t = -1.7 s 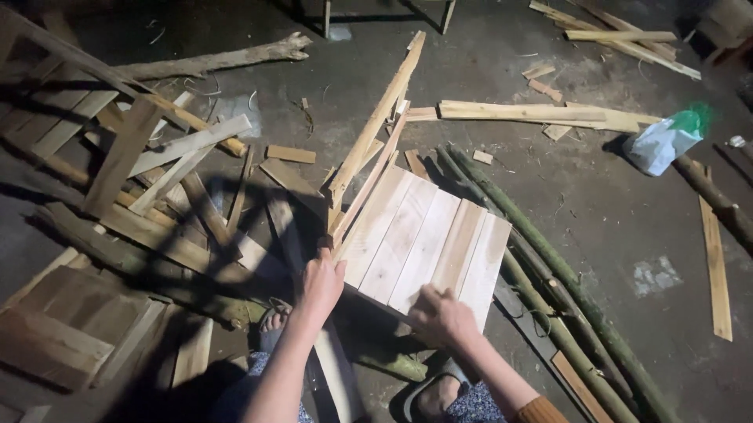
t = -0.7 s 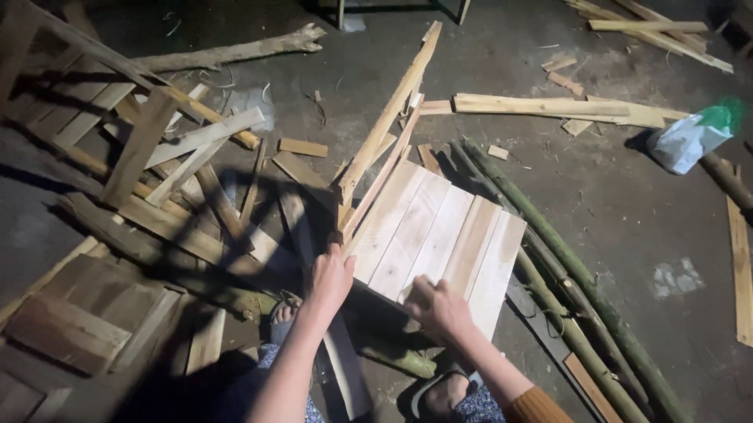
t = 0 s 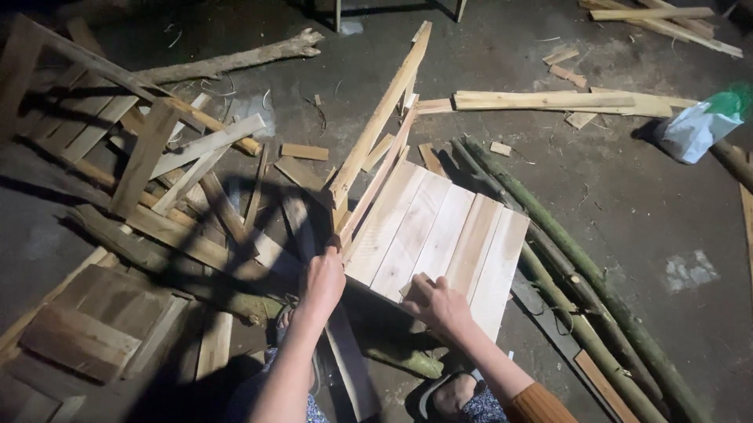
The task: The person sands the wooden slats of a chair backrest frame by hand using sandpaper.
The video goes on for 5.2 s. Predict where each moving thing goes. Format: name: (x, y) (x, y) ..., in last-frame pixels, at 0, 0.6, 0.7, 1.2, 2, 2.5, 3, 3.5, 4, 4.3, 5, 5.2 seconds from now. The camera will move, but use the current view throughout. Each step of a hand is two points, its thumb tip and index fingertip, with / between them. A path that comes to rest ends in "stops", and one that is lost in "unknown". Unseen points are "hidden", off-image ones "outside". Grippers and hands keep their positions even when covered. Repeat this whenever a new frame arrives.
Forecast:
wooden slatted chair: (412, 226) (414, 224) (414, 226) (412, 226) (406, 234) (410, 228) (409, 225) (409, 228) (407, 223) (409, 221) (397, 226) (391, 225)
strip of sandpaper: (413, 291) (419, 285) (408, 293) (427, 271) (475, 237) (465, 236) (475, 221) (450, 222) (449, 206) (447, 201) (405, 197) (410, 176)
left hand: (336, 257)/(337, 257) (339, 257)/(340, 249) (340, 257)/(338, 252) (340, 259)/(337, 256) (340, 252)/(326, 262) (337, 260)/(318, 275) (338, 265)/(321, 283) (343, 265)/(323, 288) (342, 265)/(323, 285) (344, 265)/(327, 288) (335, 272)/(320, 276) (334, 271)/(314, 285)
right hand: (410, 302)/(415, 276) (412, 294)/(417, 269) (406, 307)/(409, 278) (427, 284)/(432, 260) (470, 243)/(482, 229) (459, 244)/(468, 225) (464, 222)/(482, 201) (443, 230)/(455, 215) (441, 207)/(456, 192) (442, 205)/(456, 186) (393, 202)/(406, 190) (402, 182)/(416, 170)

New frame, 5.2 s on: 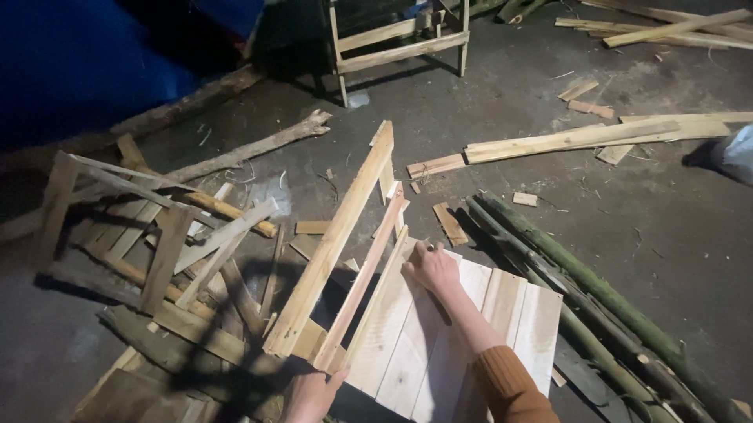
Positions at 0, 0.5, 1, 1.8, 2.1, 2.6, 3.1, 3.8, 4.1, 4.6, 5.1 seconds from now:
wooden slatted chair: (402, 313) (403, 313) (402, 313) (405, 315) (404, 315) (402, 317) (397, 330) (393, 328) (392, 339) (389, 344) (386, 337)
strip of sandpaper: (415, 258) (415, 264) (406, 264) (420, 278) (426, 285) (424, 282) (394, 297) (393, 266) (373, 285) (362, 304) (382, 253)
left hand: (343, 374)/(325, 389) (341, 374)/(321, 390) (343, 374)/(323, 390) (344, 373)/(323, 390) (343, 373)/(321, 391) (343, 376)/(325, 385) (335, 349)/(345, 341) (328, 349)/(311, 313) (324, 348)/(318, 340) (332, 349)/(334, 342) (332, 349)/(340, 338)
right hand: (407, 266)/(421, 250) (405, 271)/(419, 260) (399, 272)/(408, 255) (416, 283)/(424, 262) (422, 293)/(431, 273) (421, 282)/(423, 265) (392, 279)/(395, 271) (387, 276)/(398, 242) (360, 298)/(378, 256) (353, 319)/(358, 274) (373, 261)/(386, 228)

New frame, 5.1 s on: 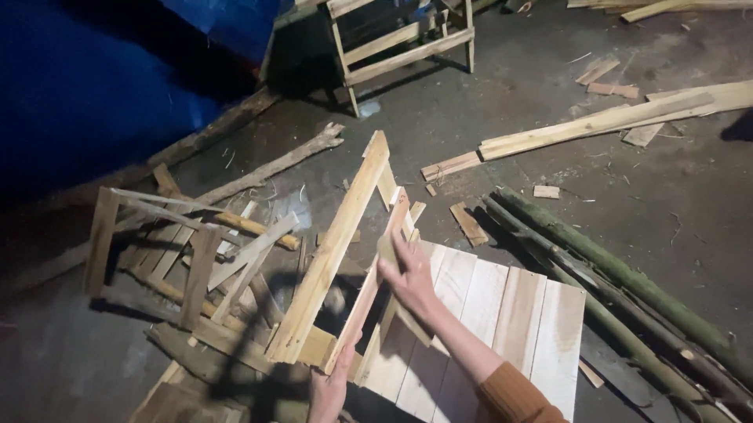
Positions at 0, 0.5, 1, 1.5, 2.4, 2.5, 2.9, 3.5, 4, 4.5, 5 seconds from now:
wooden slatted chair: (400, 335) (406, 326) (412, 317) (418, 322) (420, 305) (419, 302) (423, 319) (420, 329) stops
strip of sandpaper: (389, 254) (392, 246) (388, 251) (342, 290) (379, 189) (369, 196) (392, 242) (428, 294) (419, 285) (434, 278) (449, 282)
left hand: (348, 349)/(356, 339) (351, 350)/(358, 340) (364, 347)/(358, 329) (377, 346)/(376, 351) (379, 345)/(375, 348) (378, 345)/(373, 351) (373, 349)/(376, 365) (369, 350)/(374, 363) (371, 350)/(373, 362) stops
right hand: (380, 262)/(392, 229) (386, 248)/(396, 218) (385, 269)/(387, 221) (332, 310)/(337, 254) (373, 199)/(384, 164) (360, 212)/(374, 170) (391, 253)/(390, 220) (424, 311)/(426, 291) (412, 297)/(419, 271) (426, 285)/(437, 271) (439, 292)/(450, 266)

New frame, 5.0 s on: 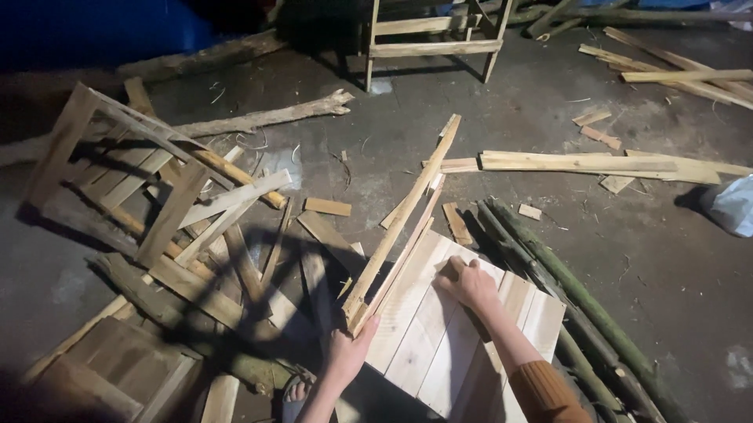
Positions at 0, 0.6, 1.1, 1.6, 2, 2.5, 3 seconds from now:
strip of sandpaper: (449, 273) (461, 286) (476, 305) (553, 363) (546, 365) (534, 305) (545, 314)
left hand: (374, 323)/(373, 327) (371, 322)/(372, 327) (377, 319)/(375, 333) (381, 312)/(381, 309) (375, 309)/(365, 317) (379, 330)/(379, 325) (380, 323)/(372, 296)
right hand: (439, 280)/(453, 258) (449, 294)/(462, 271) (468, 314)/(473, 295) (572, 358)/(549, 354) (555, 350)/(548, 347) (534, 328)/(519, 326) (546, 284)/(529, 279)

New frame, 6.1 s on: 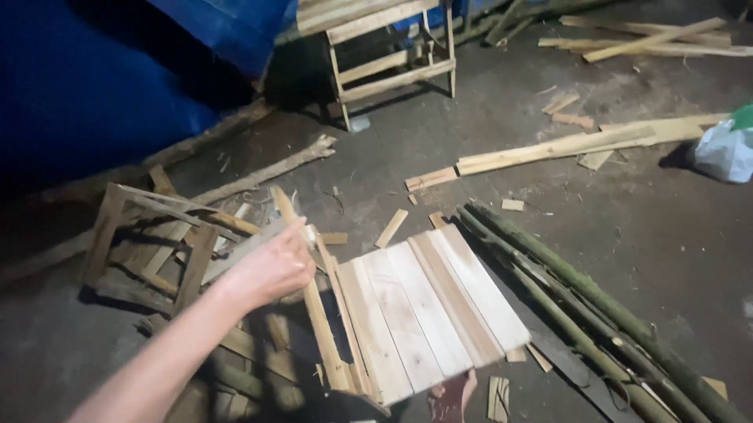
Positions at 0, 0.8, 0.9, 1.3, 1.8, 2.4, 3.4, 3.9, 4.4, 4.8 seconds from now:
wooden slatted chair: (388, 320) (406, 281) (409, 286) (419, 294) (405, 325) (405, 306) (397, 315) (400, 311) stops
strip of sandpaper: hidden (477, 293) (492, 317) (512, 339) (477, 380) (364, 363) (395, 352) (350, 347) stops
left hand: (298, 255)/(294, 258) (348, 313)/(338, 301) (369, 309)/(361, 297) (399, 331)/(391, 317) (287, 357)/(291, 314) (338, 350)/(331, 359) (319, 338)/(323, 331) (316, 335)/(322, 334) (315, 337)/(320, 331) (316, 333)/(320, 337)
right hand: (466, 394)/(449, 388) (475, 254)/(475, 265) (474, 265)/(479, 269) (514, 294)/(519, 296) (453, 374)/(514, 359) (346, 364)/(376, 336) (368, 344)/(397, 330) (347, 348)/(370, 327) stops

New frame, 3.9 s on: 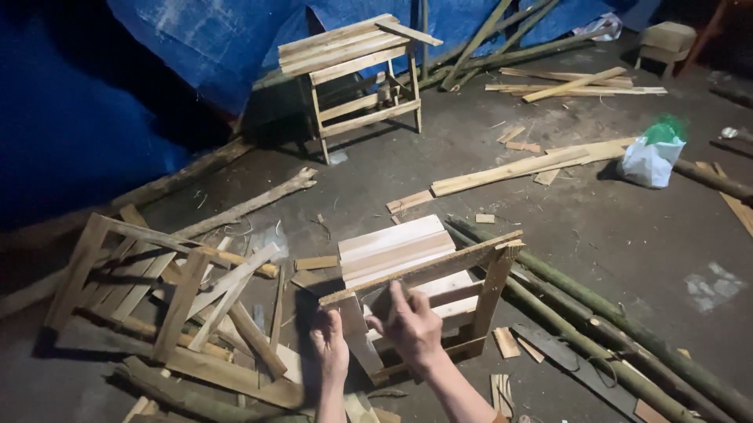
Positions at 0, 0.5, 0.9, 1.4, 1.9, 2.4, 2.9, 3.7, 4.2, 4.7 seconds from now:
wooden slatted chair: (409, 286) (411, 285) (410, 281) (406, 286) (403, 288) (394, 285) (394, 281) (395, 282) (401, 278) (393, 285)
strip of sandpaper: (382, 303) (384, 301) (388, 300) (414, 281) (391, 255) (400, 216) (381, 211) (376, 206) (396, 207) (394, 227)
left hand: (334, 320)/(337, 322) (335, 321)/(334, 320) (333, 318)/(335, 326) (343, 320)/(339, 340) (346, 299)/(343, 308) (336, 266)/(335, 283) (337, 264)/(337, 281) (336, 271)/(337, 280) (341, 270)/(341, 270) (334, 273)/(334, 278)
right hand: (377, 309)/(400, 279) (375, 305)/(399, 276) (378, 305)/(401, 276) (399, 292)/(425, 260) (387, 271)/(401, 233) (394, 230)/(408, 191) (380, 229)/(384, 188) (381, 225)/(376, 188) (390, 227)/(392, 187) (400, 242)/(401, 204)

